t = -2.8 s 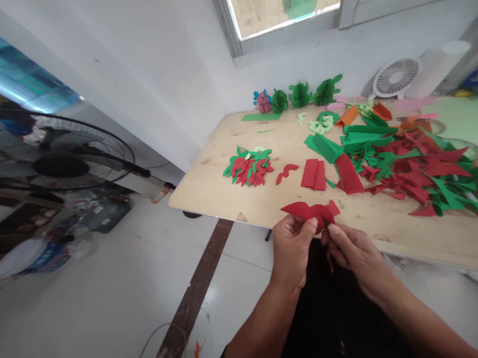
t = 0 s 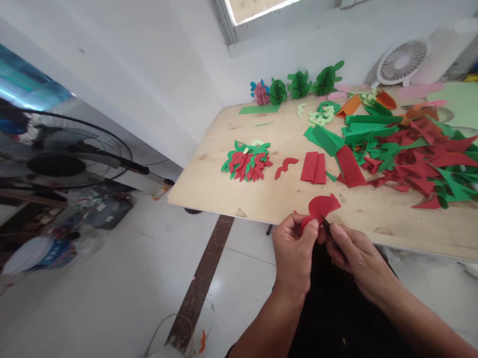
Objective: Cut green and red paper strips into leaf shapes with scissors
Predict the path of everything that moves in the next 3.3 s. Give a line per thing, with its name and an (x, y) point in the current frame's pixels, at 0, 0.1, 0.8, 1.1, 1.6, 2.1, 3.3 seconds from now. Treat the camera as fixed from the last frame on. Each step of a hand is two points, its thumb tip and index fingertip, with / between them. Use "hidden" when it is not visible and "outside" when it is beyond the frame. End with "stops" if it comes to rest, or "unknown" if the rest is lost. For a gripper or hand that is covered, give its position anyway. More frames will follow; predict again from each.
red paper cutout: (319, 211) (318, 211) (318, 214) (319, 215) (319, 217) (319, 220) (324, 228)
right hand: (328, 224)/(323, 246) (328, 224)/(323, 247) (327, 224)/(322, 246) (327, 225)/(324, 248) (325, 228)/(324, 251) (323, 230)/(332, 256) (328, 234)/(332, 256)

